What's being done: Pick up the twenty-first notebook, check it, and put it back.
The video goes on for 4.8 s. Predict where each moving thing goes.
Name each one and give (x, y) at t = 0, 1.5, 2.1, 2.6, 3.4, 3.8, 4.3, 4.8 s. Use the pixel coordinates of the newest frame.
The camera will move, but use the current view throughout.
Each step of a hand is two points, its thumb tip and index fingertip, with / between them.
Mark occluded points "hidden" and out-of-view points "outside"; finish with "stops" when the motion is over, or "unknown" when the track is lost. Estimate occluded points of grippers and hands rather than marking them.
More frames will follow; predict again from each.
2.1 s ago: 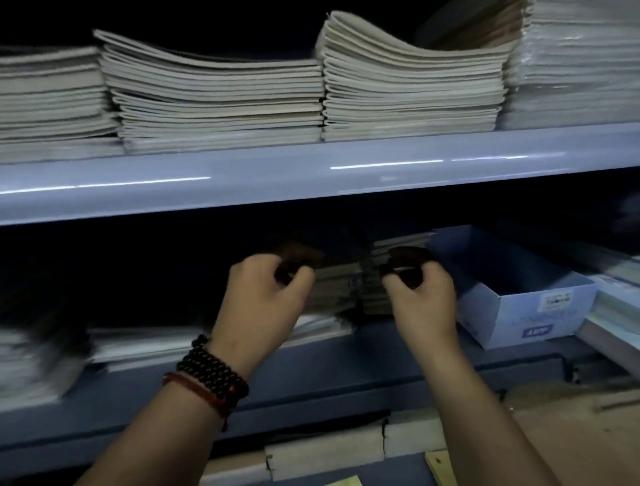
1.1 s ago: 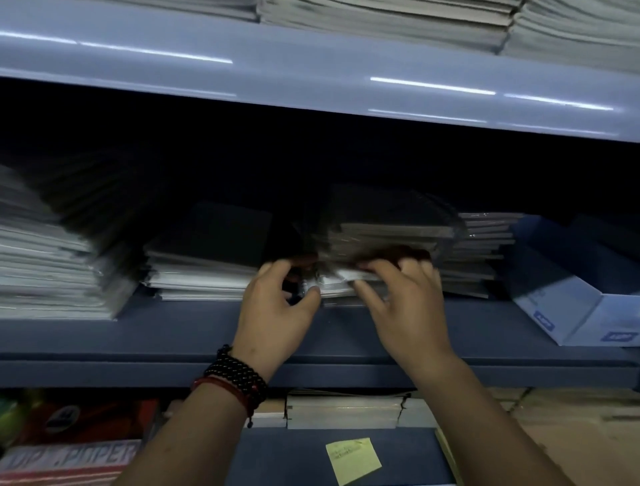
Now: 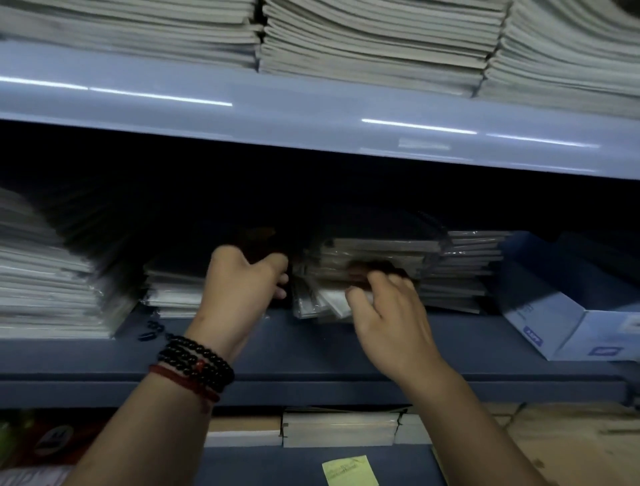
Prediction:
white spiral notebook in plastic wrap: hidden (207, 264) (169, 312) (122, 334) (84, 380) (114, 333) (121, 320) (160, 286)
stack of wrapped spiral notebooks: (378, 246) (371, 249) (379, 259) stops
left hand: (279, 263)/(283, 269) (170, 273)/(174, 267) (144, 316)/(156, 297) (112, 323)/(127, 307) (88, 322)/(89, 291) (111, 298)/(120, 292) (116, 296)/(123, 280) (157, 325)/(168, 287)
right hand: (355, 288)/(369, 310) (352, 285)/(348, 299) (260, 305)/(267, 272) (257, 314)/(266, 275) (255, 299)/(259, 290) (255, 286)/(255, 279) (260, 281)/(258, 278) (276, 273)/(280, 268)

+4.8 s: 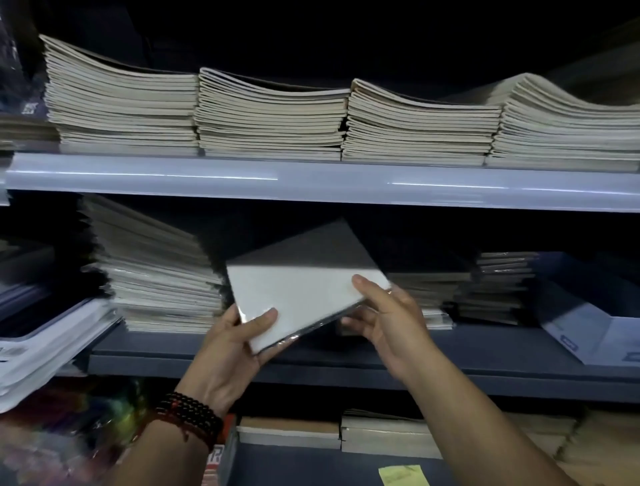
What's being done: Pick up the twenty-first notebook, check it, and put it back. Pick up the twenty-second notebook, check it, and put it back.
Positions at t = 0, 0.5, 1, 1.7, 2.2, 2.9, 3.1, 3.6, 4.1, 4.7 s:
white spiral notebook in plastic wrap: (305, 284) (307, 285) (292, 277) (283, 267) stops
small spiral notebook in plastic wrap: (376, 312) (376, 312) (376, 312) (376, 312) (361, 308) (332, 295) (321, 288) (319, 283) (410, 253) (517, 239)
stack of wrapped spiral notebooks: (428, 276) (428, 276) (428, 276) (428, 276) (414, 273) (420, 272) stops
left hand: (278, 317)/(277, 294) (269, 304)/(272, 296) (258, 297)/(258, 295) (260, 298)/(258, 290) (349, 309)/(347, 321) (315, 303)/(314, 303) (304, 304)/(305, 301) (301, 303)/(299, 292) (391, 285)/(390, 286) (492, 237)/(491, 253)
right hand: (352, 283)/(352, 281) (330, 303)/(334, 297) (309, 287)/(322, 285) (302, 286)/(310, 271) (377, 296)/(372, 295) (369, 298)/(369, 307) (343, 295)/(346, 300) (342, 300)/(343, 292) (439, 274)/(441, 276) (531, 246)/(539, 244)

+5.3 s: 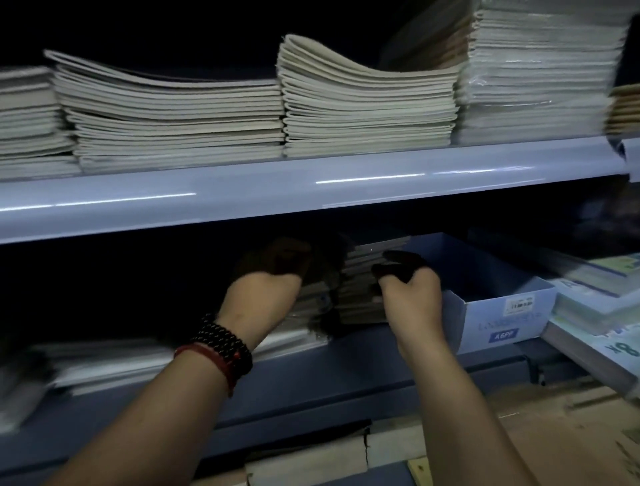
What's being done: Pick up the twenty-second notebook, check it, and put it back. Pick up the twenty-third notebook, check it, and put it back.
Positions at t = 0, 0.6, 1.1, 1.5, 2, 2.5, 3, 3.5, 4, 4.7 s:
white spiral notebook in plastic wrap: hidden (236, 348) (241, 346) (239, 345) (240, 345) (234, 344) (236, 330) (247, 329) (122, 353) (90, 361)
stack of wrapped spiral notebooks: (254, 299) (254, 299) (259, 288) (270, 270) (271, 282) (276, 288) (279, 267) (286, 275) (284, 289) (293, 298)
left hand: (308, 260)/(317, 252) (208, 354)/(207, 344) (221, 355)/(208, 335) (220, 356)/(207, 323) (217, 354)/(200, 344) (213, 360)/(209, 333) (212, 354)/(191, 344) (219, 336)/(229, 327) (84, 382)/(69, 373) (20, 376)/(34, 376)
right hand: (385, 277)/(378, 268) (266, 329)/(264, 335) (270, 301)/(272, 310) (265, 310)/(276, 273) (280, 311)/(285, 338) (263, 320)/(277, 348) (259, 318)/(254, 288) (270, 312)/(262, 307) (251, 327)/(260, 349) (148, 350)/(163, 341)

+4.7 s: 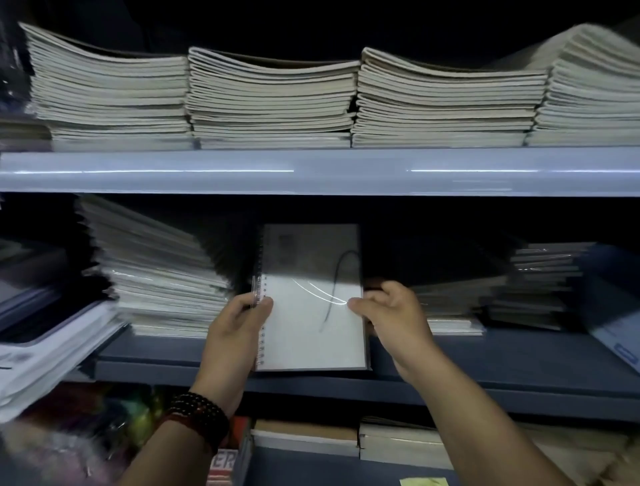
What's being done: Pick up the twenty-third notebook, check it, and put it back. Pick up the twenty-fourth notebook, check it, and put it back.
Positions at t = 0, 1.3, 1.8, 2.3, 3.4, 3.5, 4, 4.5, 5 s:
white spiral notebook in plastic wrap: (311, 298) (320, 294) (291, 269) (295, 264) (302, 263) stops
stack of wrapped spiral notebooks: (450, 286) (450, 286) (450, 286) (450, 286) (450, 286) (450, 286) (450, 286) (450, 286) (450, 269)
left hand: (273, 297)/(274, 300) (279, 326)/(277, 321) (262, 286)/(264, 282) (275, 302)/(256, 277) (308, 318)/(274, 282) (302, 316)/(265, 277) (310, 331)/(302, 303) (410, 340)/(406, 315) (398, 319)/(394, 324)
right hand: (349, 299)/(361, 294) (350, 307)/(347, 312) (307, 287)/(324, 303) (300, 291)/(316, 311) (308, 316)/(325, 321) (310, 315)/(331, 319) (346, 335)/(350, 304) (430, 328)/(431, 312) (439, 304)/(451, 316)

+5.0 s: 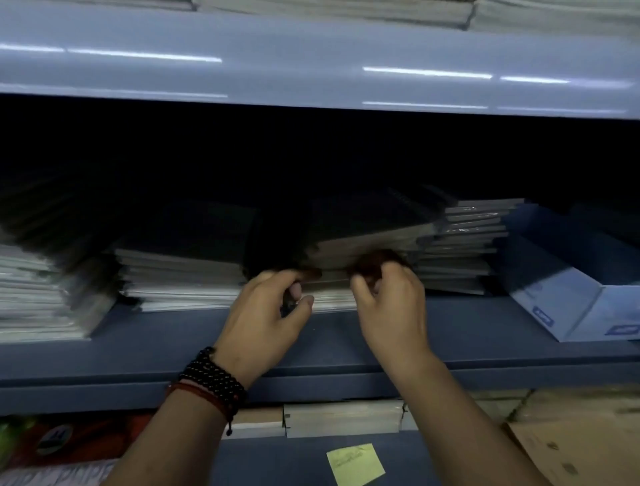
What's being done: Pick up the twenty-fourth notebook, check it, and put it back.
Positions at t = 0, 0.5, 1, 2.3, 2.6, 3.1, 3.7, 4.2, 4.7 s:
small spiral notebook with barcode: hidden (327, 291) (351, 289) (342, 343) (342, 343) (382, 246) (434, 181) (484, 177) (471, 186)
stack of wrapped spiral notebooks: (370, 233) (366, 224) (360, 225) (378, 270) stops
left hand: (309, 297)/(302, 303) (320, 304)/(303, 294) (359, 292)/(335, 297) (301, 384)/(316, 356) (298, 393)/(311, 366) (349, 301)/(346, 284) (449, 164)/(451, 170) (438, 175)/(448, 172) (441, 184)/(450, 199)
right hand: (358, 275)/(370, 290) (357, 246)/(364, 251) (357, 244)/(363, 246) (371, 356)/(365, 344) (375, 352)/(376, 348) (429, 287)/(428, 274) (459, 221)/(453, 206) (513, 183)/(538, 182) (495, 188)/(507, 198)

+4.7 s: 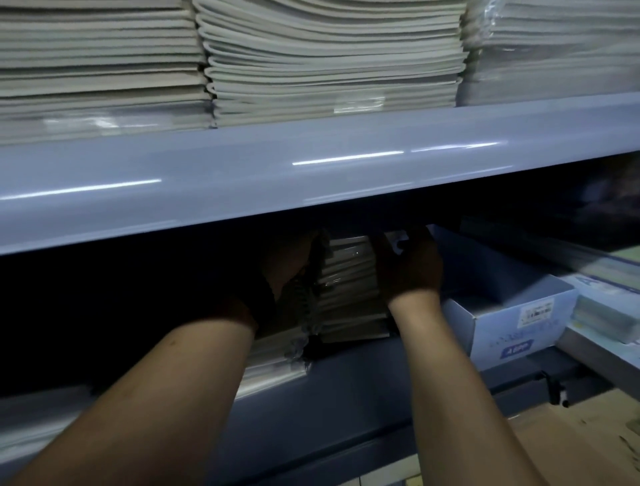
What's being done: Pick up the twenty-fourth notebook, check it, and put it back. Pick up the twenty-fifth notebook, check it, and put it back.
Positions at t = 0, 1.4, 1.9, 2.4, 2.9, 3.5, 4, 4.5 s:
white spiral notebook with elastic cord: hidden (207, 400) (207, 400) (216, 399) (199, 464) outside outside outside
stack of wrapped spiral notebooks: (275, 341) (275, 341) (238, 322) (214, 341) (183, 364) (110, 427) outside outside
left hand: (316, 234)/(323, 251) (134, 454)/(125, 408) (120, 433)/(105, 402) (221, 452)/(221, 394) outside/(203, 469) outside outside outside
right hand: (369, 229)/(387, 234) (201, 422)/(204, 405) (217, 367)/(213, 369) (213, 366)/(207, 360) (227, 388)/(206, 380) (222, 399)/(205, 402) outside/(253, 453) outside/(164, 472)

